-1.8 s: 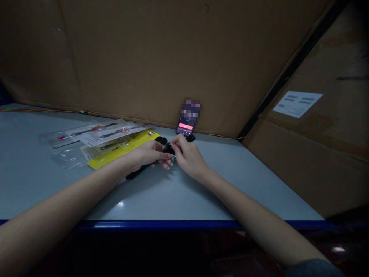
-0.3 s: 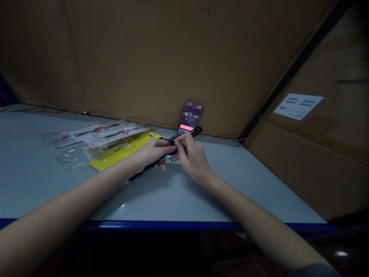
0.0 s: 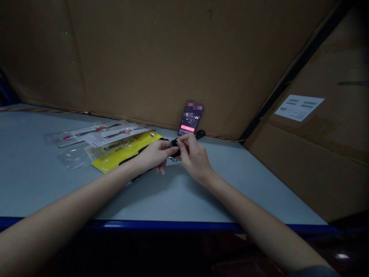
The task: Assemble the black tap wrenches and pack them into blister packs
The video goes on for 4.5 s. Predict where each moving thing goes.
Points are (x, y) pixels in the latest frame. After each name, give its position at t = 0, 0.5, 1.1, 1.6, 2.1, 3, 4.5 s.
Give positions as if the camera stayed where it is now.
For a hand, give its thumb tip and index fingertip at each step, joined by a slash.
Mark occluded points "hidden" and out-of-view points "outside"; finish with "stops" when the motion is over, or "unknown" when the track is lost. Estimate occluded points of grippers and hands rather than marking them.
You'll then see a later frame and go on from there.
left hand: (181, 150)/(180, 155) (181, 151)/(181, 148) (180, 151)/(182, 141) (179, 151)/(181, 148) stops

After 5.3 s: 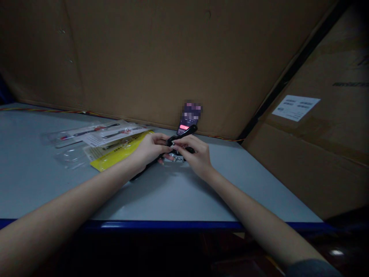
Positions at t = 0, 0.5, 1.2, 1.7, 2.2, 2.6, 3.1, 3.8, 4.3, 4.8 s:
left hand: (177, 150)/(176, 144) (178, 151)/(179, 145) (178, 154)/(181, 149) (175, 153)/(178, 149) (176, 151)/(178, 147) (178, 151)/(180, 145) (178, 153)/(182, 147) (177, 150)/(181, 146) stops

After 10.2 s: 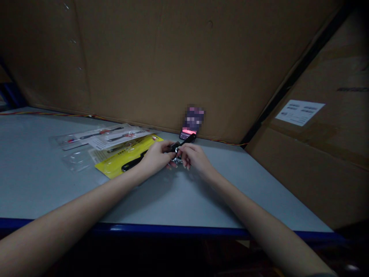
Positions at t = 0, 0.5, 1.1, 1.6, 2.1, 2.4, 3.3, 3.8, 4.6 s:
black two-handled tool (tap wrench): (175, 148) (175, 148) (176, 151) (178, 152) (177, 163) (176, 163) (174, 160) (182, 144) (186, 140)
clear plastic blister shell: (119, 136) (119, 136) (119, 136) (119, 136) (119, 136) (119, 136) (119, 136) (127, 135) (131, 124)
yellow backing card with white reverse: (116, 139) (116, 139) (116, 139) (116, 139) (116, 139) (116, 139) (116, 139) (116, 139) (135, 130)
left hand: (177, 155)/(182, 148) (178, 156)/(181, 150) (177, 157)/(182, 151) (180, 156)/(183, 152) (178, 166)/(183, 158) (177, 165)/(182, 158) (172, 172)/(172, 165) (134, 142)/(128, 132) (125, 132)/(129, 125)
right hand: (180, 147)/(179, 155) (176, 152)/(180, 149) (178, 148)/(179, 155) (189, 139)/(189, 141) (183, 166)/(191, 171) (181, 166)/(189, 171) (178, 163)/(183, 168) (184, 152)/(195, 155) (184, 153)/(197, 152)

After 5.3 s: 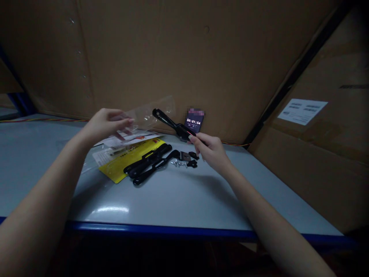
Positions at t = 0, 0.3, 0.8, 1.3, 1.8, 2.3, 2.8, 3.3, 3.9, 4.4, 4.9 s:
black two-handled tool (tap wrench): (182, 132) (175, 154) (174, 153) (177, 140) (178, 143) (172, 150) (174, 157) (201, 135) (183, 151) (182, 145) (180, 144)
clear plastic blister shell: (144, 117) (158, 150) (166, 157) (172, 145) (175, 147) (170, 153) (167, 160) (174, 137) (179, 150) (176, 148) (177, 148)
left hand: (135, 122)/(135, 123) (150, 132)/(153, 147) (154, 157)/(159, 154) (155, 146)/(161, 142) (157, 146)/(162, 142) (161, 164)/(162, 159) (165, 166)/(167, 160) (164, 142)/(169, 136) (177, 167)/(179, 148) (174, 161)/(178, 143) (173, 158)/(178, 143)
right hand: (191, 139)/(191, 148) (183, 153)/(188, 159) (182, 152)/(190, 154) (192, 134)/(211, 116) (203, 137)/(203, 131) (194, 137)/(202, 120) (174, 164)/(174, 155) (198, 130)/(199, 130) (180, 139)/(187, 140) (188, 136)/(196, 129) (191, 135)/(187, 138)

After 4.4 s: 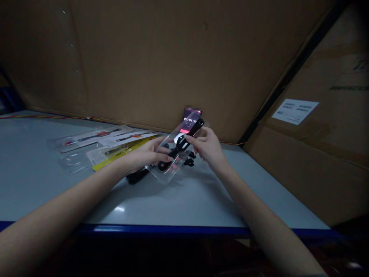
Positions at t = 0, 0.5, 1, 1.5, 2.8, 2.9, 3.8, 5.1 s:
black two-handled tool (tap wrench): (181, 145) (180, 144) (191, 145) (193, 145) (163, 168) (166, 162) (172, 148) (172, 152)
clear plastic blister shell: (177, 148) (178, 147) (190, 145) (191, 146) (164, 173) (166, 169) (168, 153) (167, 157)
yellow backing card with white reverse: (126, 137) (126, 137) (135, 137) (136, 129) (193, 139) (193, 140) (240, 123) (237, 125)
left hand: (174, 161)/(177, 142) (174, 157)/(177, 142) (149, 137)/(143, 132) (125, 130)/(127, 130) (168, 145)/(166, 138) (168, 148)/(165, 136) (154, 160)/(162, 150) (155, 163)/(162, 154)
right hand: (187, 135)/(195, 128) (191, 135)/(187, 137) (190, 143)/(187, 140) (191, 143)/(189, 140) (177, 144)/(174, 140) (181, 142)/(178, 138) (223, 125)/(226, 121) (222, 130)/(224, 129)

